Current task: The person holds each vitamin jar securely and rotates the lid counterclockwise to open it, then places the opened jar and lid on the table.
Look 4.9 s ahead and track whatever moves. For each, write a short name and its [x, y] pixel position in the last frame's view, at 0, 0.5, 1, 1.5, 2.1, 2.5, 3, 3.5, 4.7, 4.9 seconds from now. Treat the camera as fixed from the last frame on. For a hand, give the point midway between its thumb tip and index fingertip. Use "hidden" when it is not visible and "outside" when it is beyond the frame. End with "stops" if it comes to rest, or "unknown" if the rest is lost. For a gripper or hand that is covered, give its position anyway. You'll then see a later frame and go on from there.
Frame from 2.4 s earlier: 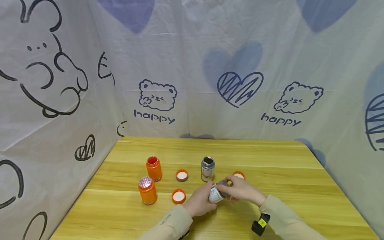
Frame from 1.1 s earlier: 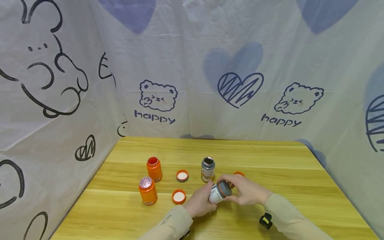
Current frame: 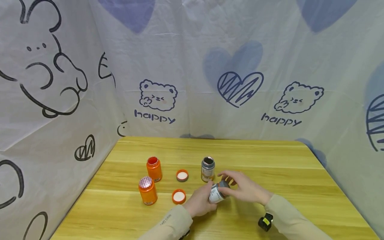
right hand: [215, 179] [221, 171] [218, 178] [218, 181] [217, 181] [217, 183] [217, 186] [219, 187] [214, 184] [214, 183]

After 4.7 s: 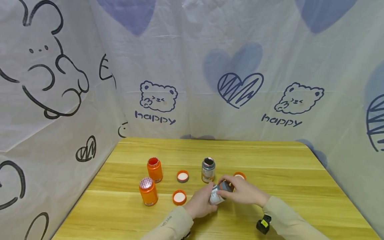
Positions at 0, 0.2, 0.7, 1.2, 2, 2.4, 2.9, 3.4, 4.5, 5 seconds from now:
gray vitamin jar with white label: [217, 196] [216, 196] [217, 196] [217, 196] [217, 196] [216, 196] [214, 192] [212, 186] [209, 182] [208, 184]
gray and orange jar lid: [226, 189] [225, 188] [226, 190] [225, 191] [226, 190] [226, 189] [225, 184] [227, 178] [231, 180] [234, 183]
left hand: [215, 195] [215, 195] [215, 195] [215, 195] [215, 195] [215, 195] [213, 192] [213, 186] [211, 178] [212, 179]
right hand: [215, 185] [215, 183] [215, 182] [216, 182] [215, 182] [216, 183] [218, 180] [220, 175] [223, 176] [226, 177]

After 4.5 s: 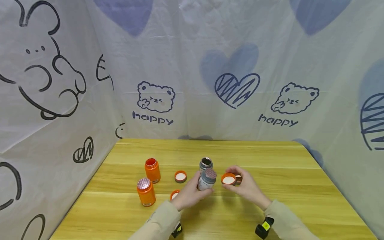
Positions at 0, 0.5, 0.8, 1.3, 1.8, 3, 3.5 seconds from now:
gray vitamin jar with white label: [206, 181] [206, 184] [206, 185] [207, 188] stops
gray and orange jar lid: [229, 179] [231, 182] [235, 185] [238, 189] [238, 193] [239, 197] [238, 197]
left hand: [209, 178] [209, 179] [209, 180] [210, 183] [210, 185] [206, 188] [207, 188]
right hand: [221, 176] [224, 177] [227, 179] [230, 182] [231, 187] [232, 192] [231, 192]

